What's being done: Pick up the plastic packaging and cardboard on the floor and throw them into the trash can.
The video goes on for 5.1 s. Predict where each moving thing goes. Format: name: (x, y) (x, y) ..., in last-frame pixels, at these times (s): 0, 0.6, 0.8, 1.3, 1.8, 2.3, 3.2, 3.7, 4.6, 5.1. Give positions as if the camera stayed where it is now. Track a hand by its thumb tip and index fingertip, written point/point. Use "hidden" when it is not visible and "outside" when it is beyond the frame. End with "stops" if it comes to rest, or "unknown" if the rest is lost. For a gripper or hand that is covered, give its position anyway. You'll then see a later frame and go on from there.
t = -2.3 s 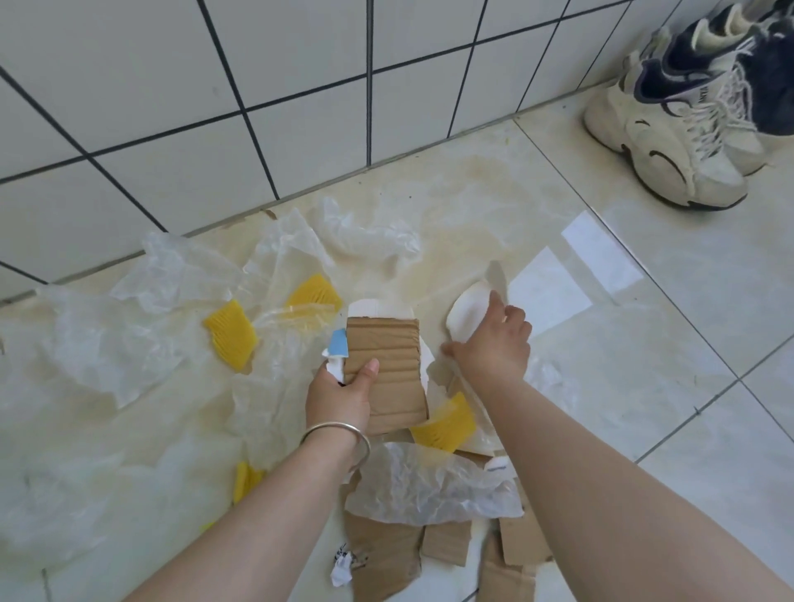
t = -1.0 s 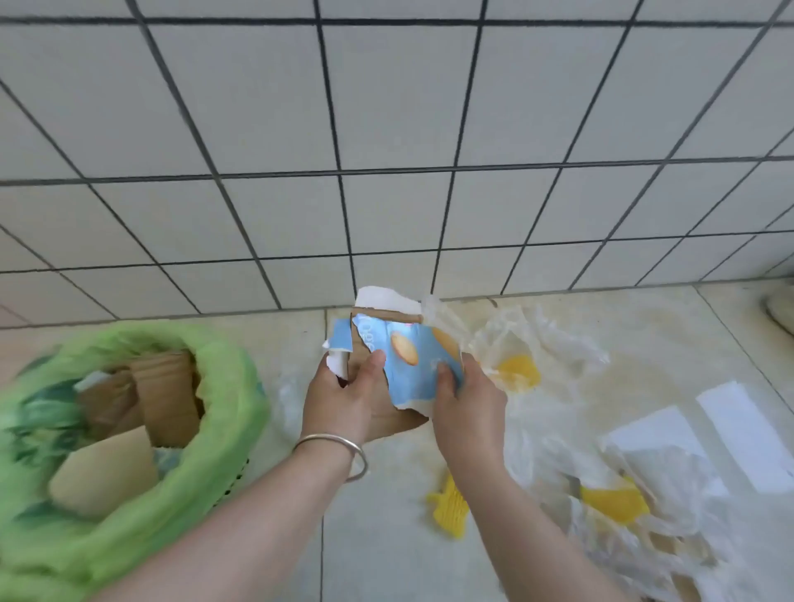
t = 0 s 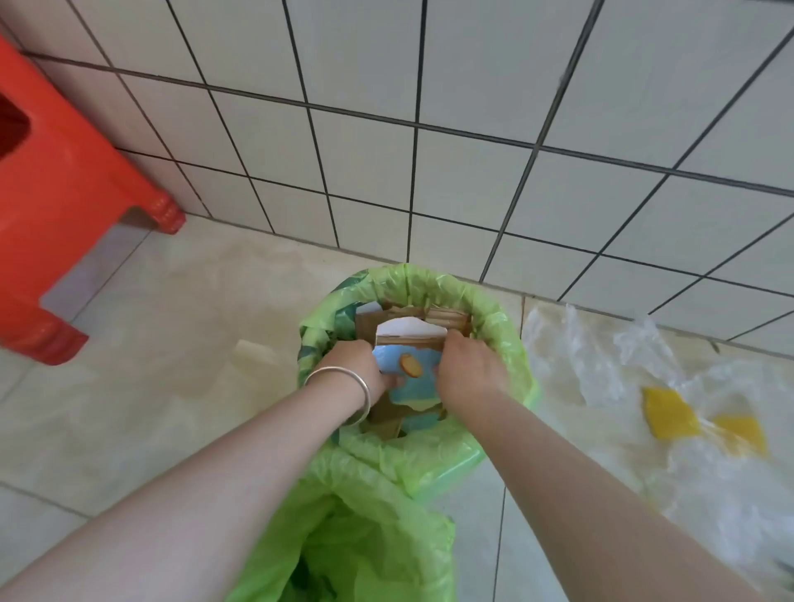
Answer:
stack of corrugated cardboard and paper: (408, 348) (429, 352) (397, 377) stops
blue printed carton piece: (408, 372) (412, 407) (358, 386) stops
large clear plastic bag: outside outside outside outside outside outside (758, 502) (709, 494) stops
left hand: (399, 375)/(378, 383) (435, 347)/(429, 293) (538, 375)/(547, 355) outside outside outside (793, 521)/(746, 509) outside/(720, 589) outside outside
right hand: (451, 353)/(446, 339) (454, 342)/(453, 333) (550, 359)/(546, 360) outside outside outside outside outside outside outside

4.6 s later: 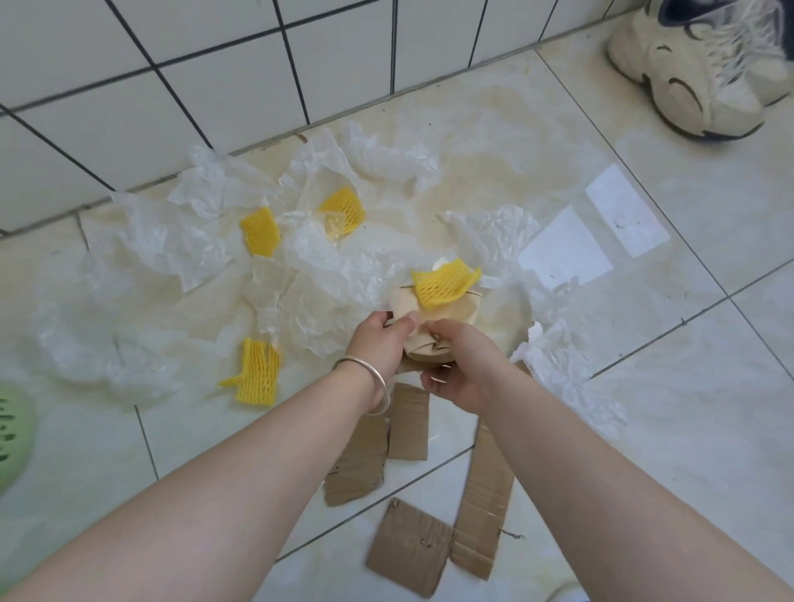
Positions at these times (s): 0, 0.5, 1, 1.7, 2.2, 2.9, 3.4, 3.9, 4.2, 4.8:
pale tan cardboard piece: (434, 320) (393, 371) (418, 408) (410, 385) (169, 321) outside outside outside outside hidden
small cardboard scrap with white card: (407, 360) (361, 381) (316, 399) (297, 377) (75, 281) outside outside outside outside hidden
small cardboard rectangle: (409, 422) (409, 422) (409, 422) (411, 346) (145, 261) outside hidden hidden hidden hidden
yellow mesh sleeve: (444, 283) (451, 333) stops
left hand: (418, 313)/(415, 317) (369, 369)/(383, 351) (311, 402)/(315, 403) (292, 376)/(299, 372) (105, 294)/(122, 296) outside outside outside outside (306, 414)/(324, 398)
right hand: (422, 328)/(418, 335) (385, 368)/(374, 380) (428, 400)/(426, 413) (415, 372)/(437, 345) (165, 300)/(169, 290) outside outside outside outside (399, 400)/(385, 403)

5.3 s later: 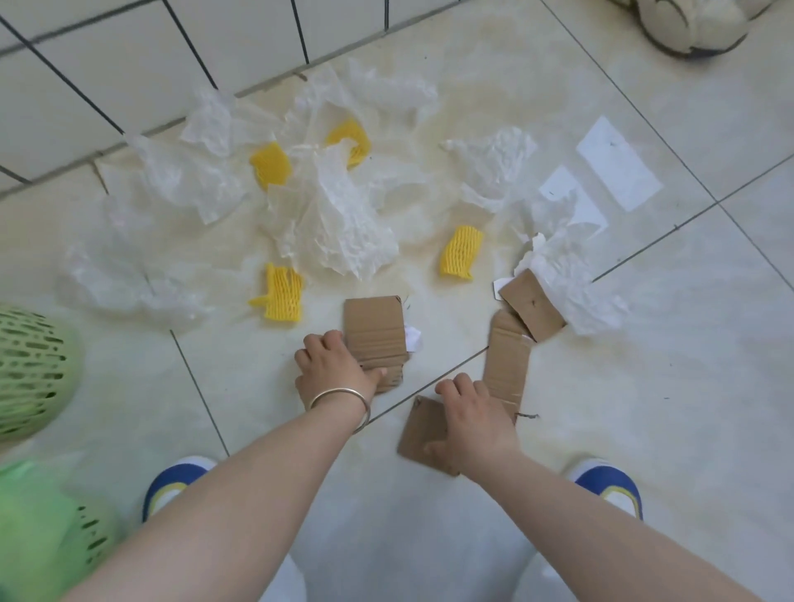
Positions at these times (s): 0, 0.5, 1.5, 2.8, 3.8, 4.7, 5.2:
wide creased cardboard piece: (376, 338) (377, 336) (426, 314) (419, 268) (188, 196) outside outside
square cardboard piece: (427, 434) (421, 414) (471, 332) (455, 299) hidden hidden hidden
long cardboard strip: (506, 362) (506, 362) (453, 379) (441, 324) (218, 303) hidden hidden
small brown cardboard with white backing: (532, 304) (532, 304) (532, 304) (518, 306) (231, 223) outside outside
crumpled white paper scrap: hidden hidden (414, 376) (404, 290) hidden hidden hidden
left hand: (383, 367)/(336, 337) (385, 363)/(368, 363) (442, 332)/(447, 334) (441, 284)/(434, 280) (219, 221)/(218, 221) outside outside
right hand: (425, 436)/(439, 389) (419, 407)/(439, 415) (462, 337)/(454, 333) (506, 280)/(523, 289) (228, 221)/(219, 218) outside outside

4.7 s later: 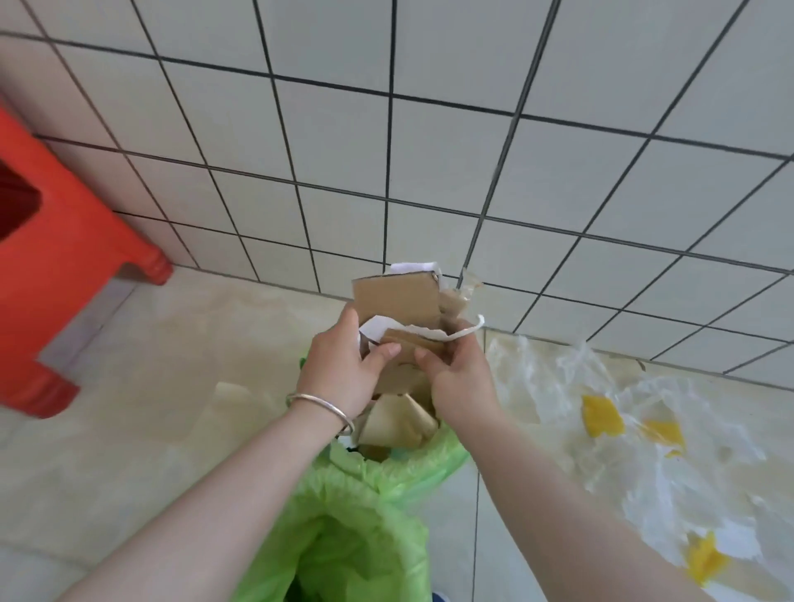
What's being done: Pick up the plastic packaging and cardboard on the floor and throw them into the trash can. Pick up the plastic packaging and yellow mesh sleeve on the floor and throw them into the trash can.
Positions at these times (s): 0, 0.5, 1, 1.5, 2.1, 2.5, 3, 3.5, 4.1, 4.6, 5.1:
wide creased cardboard piece: (398, 310) (394, 372) (392, 379) hidden hidden hidden hidden hidden hidden hidden hidden
small brown cardboard with white backing: (409, 351) (370, 425) (367, 432) hidden hidden hidden hidden hidden hidden hidden hidden
crumpled clear plastic piece: outside outside outside outside outside outside outside outside outside (782, 548) (792, 540)
left hand: (398, 337)/(372, 327) (367, 401)/(357, 375) (366, 406)/(348, 394) (494, 415)/(487, 378) outside outside outside outside outside (776, 599)/outside outside/(785, 568)
right hand: (419, 351)/(420, 324) (397, 417)/(393, 419) (392, 413)/(400, 422) (487, 437)/(491, 422) outside outside outside outside outside outside outside

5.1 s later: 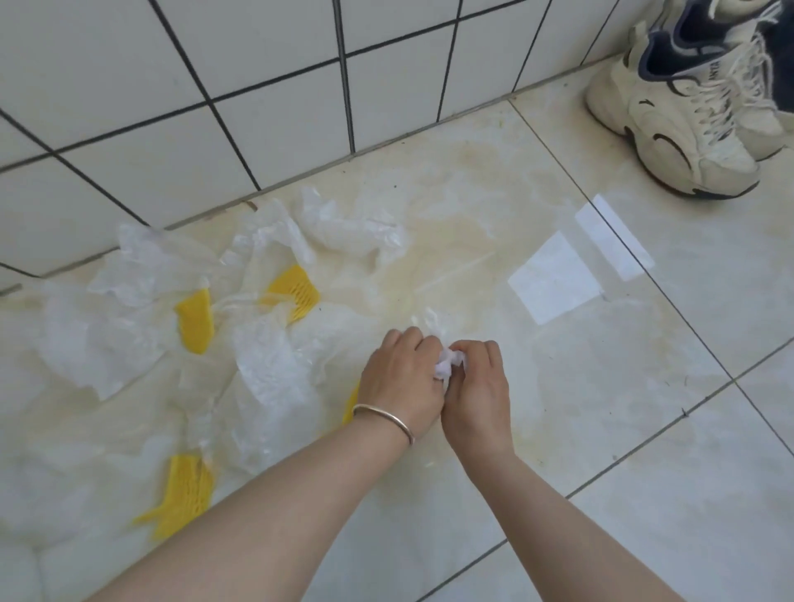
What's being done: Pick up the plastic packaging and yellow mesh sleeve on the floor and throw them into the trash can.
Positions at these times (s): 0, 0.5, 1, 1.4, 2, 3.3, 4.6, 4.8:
white crumpled plastic wrap: (452, 361) (367, 233) (349, 247) (345, 234) (242, 208) hidden hidden hidden
crumpled clear plastic piece: (429, 333) (249, 246) (280, 238) (313, 217) (142, 219) hidden hidden hidden
thin clear plastic film: (267, 242) (267, 242) (307, 219) (324, 212) (179, 181) hidden hidden hidden
left hand: (434, 367)/(428, 373) (249, 245)/(239, 230) (287, 240)/(271, 220) (328, 216)/(327, 225) (173, 215)/(190, 224) unknown
right hand: (454, 356)/(445, 354) (332, 226)/(351, 187) (317, 241)/(348, 207) (334, 238)/(328, 246) (165, 236)/(165, 204) unknown

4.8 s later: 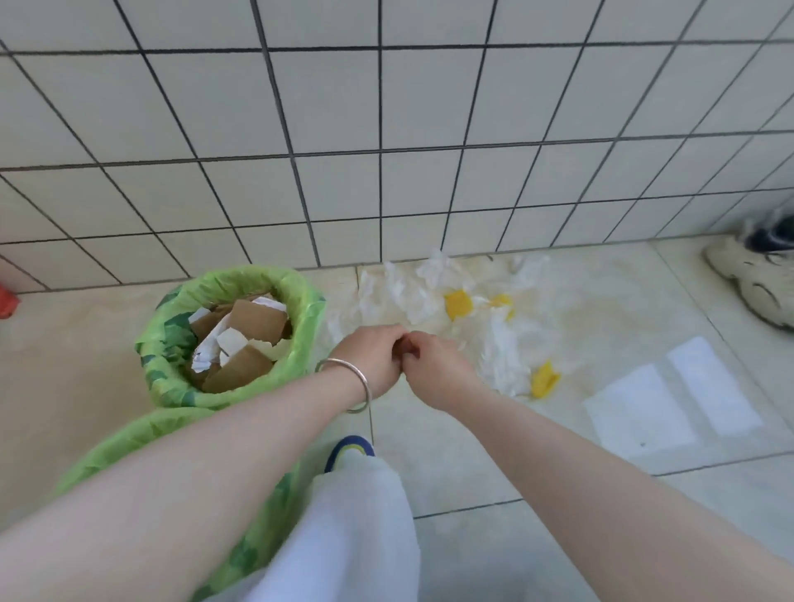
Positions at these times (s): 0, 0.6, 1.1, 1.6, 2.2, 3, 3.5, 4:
large clear plastic bag: (496, 350) (496, 350) (467, 353) (480, 355) (503, 387) (495, 365) (453, 347) (268, 361)
yellow mesh sleeve with loose strand: (446, 386) (446, 386) (443, 393) (469, 375) (471, 370) (471, 352) (424, 339) (243, 353)
left hand: (394, 352)/(404, 351) (453, 397)/(456, 358) (439, 399)/(444, 366) (473, 375)/(471, 368) (476, 375)/(468, 372) (489, 348)/(481, 361) (443, 342)/(432, 348) (258, 402)/(246, 439)
right hand: (412, 352)/(394, 349) (507, 356)/(511, 335) (485, 388)/(471, 358) (483, 361)/(476, 361) (519, 386)/(551, 364) (490, 352)/(481, 351) (445, 343)/(430, 335) (251, 365)/(241, 334)

